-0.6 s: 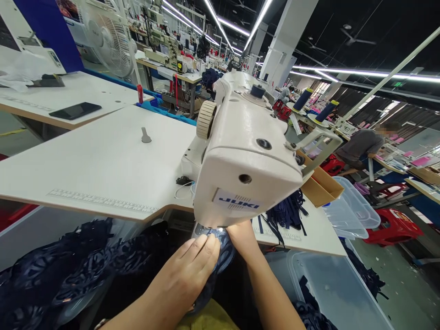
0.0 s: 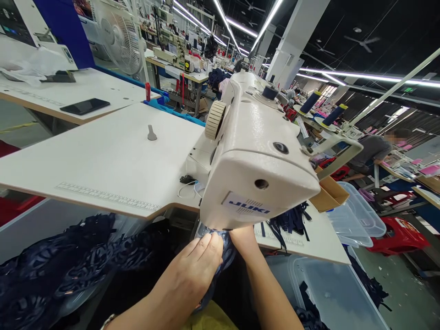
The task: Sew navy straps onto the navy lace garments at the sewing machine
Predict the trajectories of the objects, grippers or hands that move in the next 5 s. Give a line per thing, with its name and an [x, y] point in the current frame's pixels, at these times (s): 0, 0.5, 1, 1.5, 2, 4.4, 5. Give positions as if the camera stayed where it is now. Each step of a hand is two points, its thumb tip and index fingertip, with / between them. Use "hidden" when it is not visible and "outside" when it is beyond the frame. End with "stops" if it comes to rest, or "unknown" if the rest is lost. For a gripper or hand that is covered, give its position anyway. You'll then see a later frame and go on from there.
navy lace garment with straps: [225, 252] [225, 251] [224, 251] [223, 251] [225, 251] [202, 282] [205, 300]
left hand: [217, 255]/[223, 241] [217, 256]/[223, 241] [216, 255]/[221, 238] [214, 257]/[222, 242] [217, 255]/[223, 239] [190, 259]/[188, 249] [210, 261]/[210, 261]
right hand: [222, 211]/[217, 198] [224, 212]/[219, 199] [226, 210]/[217, 197] [224, 211]/[218, 201] [225, 212]/[217, 207] [246, 248]/[243, 244] [214, 271]/[210, 266]

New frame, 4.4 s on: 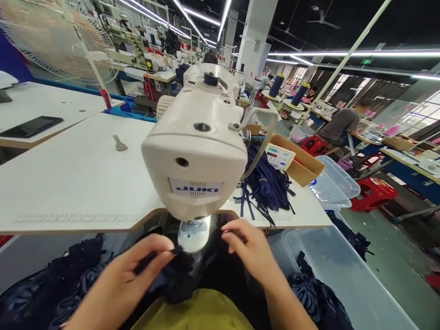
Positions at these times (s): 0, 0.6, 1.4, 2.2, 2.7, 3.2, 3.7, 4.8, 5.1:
navy lace garment with straps: [187, 273] [192, 289] [197, 289] [200, 279] [194, 270] [197, 279] [196, 272] [198, 244] [203, 242]
left hand: [170, 256]/[170, 248] [193, 253]/[195, 254] [193, 267]/[194, 279] [193, 265]/[190, 267] [196, 261]/[187, 267] [189, 266]/[186, 278] [193, 261]/[186, 265] [184, 261]/[203, 246] [197, 249]/[202, 233]
right hand: [227, 234]/[225, 230] [198, 261]/[194, 258] [204, 262]/[203, 271] [208, 252]/[208, 244] [204, 268]/[201, 250] [203, 266]/[202, 272] [200, 253]/[198, 253] [211, 220]/[210, 220] [207, 211]/[202, 215]

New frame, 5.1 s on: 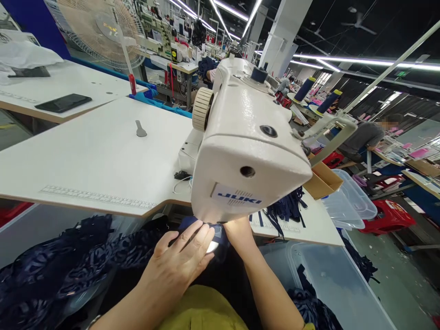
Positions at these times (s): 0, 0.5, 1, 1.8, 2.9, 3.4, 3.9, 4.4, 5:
navy lace garment with straps: [216, 243] [216, 241] [216, 238] [215, 239] [207, 274] [221, 268] [218, 271] [201, 281] [216, 259]
left hand: [211, 250]/[217, 234] [212, 250]/[219, 240] [212, 245]/[218, 231] [210, 250]/[216, 233] [134, 245]/[143, 241] [199, 274]/[208, 273] [196, 271]/[206, 258] [199, 260]/[190, 257] [195, 251]/[218, 240]
right hand: [221, 211]/[216, 214] [221, 208]/[215, 206] [221, 207]/[213, 203] [220, 210]/[217, 212] [235, 254]/[223, 263] [231, 238]/[221, 256] [224, 241]/[216, 251] [211, 256]/[204, 253] [221, 224]/[222, 223]

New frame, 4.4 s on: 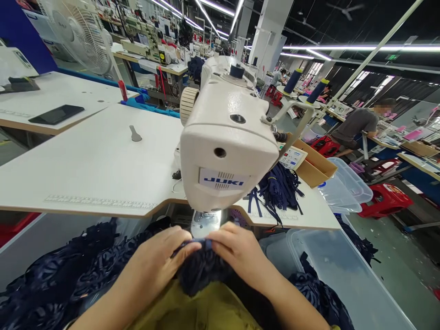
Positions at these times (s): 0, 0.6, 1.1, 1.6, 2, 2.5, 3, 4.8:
navy lace garment with straps: [203, 266] [215, 243] [216, 236] [216, 234] [216, 232] [214, 234] [220, 234] [232, 260]
left hand: [199, 247]/[192, 247] [195, 240]/[216, 229] [192, 236]/[211, 221] [192, 235]/[212, 220] [194, 233]/[211, 220] [191, 234]/[210, 222] [219, 242]/[215, 220] [191, 214]/[212, 219]
right hand: [210, 244]/[204, 242] [219, 215]/[220, 215] [220, 207]/[217, 205] [222, 207]/[215, 206] [221, 206]/[216, 207] [221, 206]/[215, 206] [221, 205]/[219, 208] [252, 250]/[249, 249]

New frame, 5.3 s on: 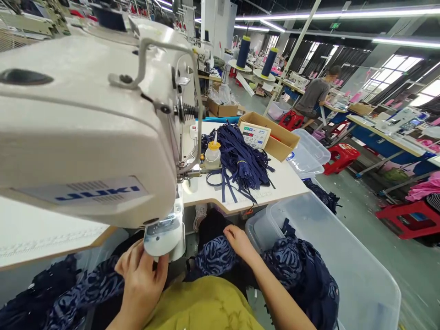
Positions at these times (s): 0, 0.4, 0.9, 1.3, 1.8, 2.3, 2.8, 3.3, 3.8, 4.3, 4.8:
navy lace garment with straps: [215, 257] [203, 272] stops
metal bobbin case: hidden hidden [174, 279] [120, 239] [75, 207] stops
bobbin full of navy thread: [110, 19] [110, 19] [110, 19] [110, 19] outside hidden hidden hidden hidden hidden hidden
empty metal bobbin: hidden hidden [178, 277] [228, 195] [192, 135] outside [99, 16] [111, 21] stops
left hand: [162, 249]/[160, 244] [168, 239]/[160, 234] [166, 290]/[174, 268] unknown
right hand: [227, 231]/[224, 233] [205, 245]/[202, 249] [182, 268]/[171, 271] [228, 197]/[227, 191] outside outside outside/[86, 20] [166, 52]/[161, 52] outside/[114, 11] outside/[72, 1] outside/[115, 28]

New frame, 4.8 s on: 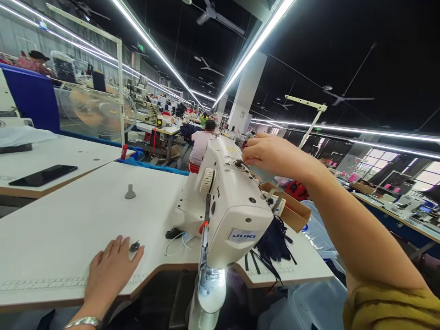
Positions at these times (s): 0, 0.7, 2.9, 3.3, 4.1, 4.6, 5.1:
metal bobbin case: [135, 247] [135, 247] outside hidden hidden outside outside
bobbin full of navy thread: hidden hidden [249, 289] hidden hidden hidden outside
left hand: [140, 248]/[125, 239] [141, 249]/[126, 240] outside/[225, 310] [244, 324]/[255, 314] [230, 325]/[238, 302] outside outside
right hand: [242, 158]/[244, 166] [245, 157]/[246, 164] [271, 256]/[254, 260] [266, 284]/[245, 282] outside outside [277, 272]/[269, 272]

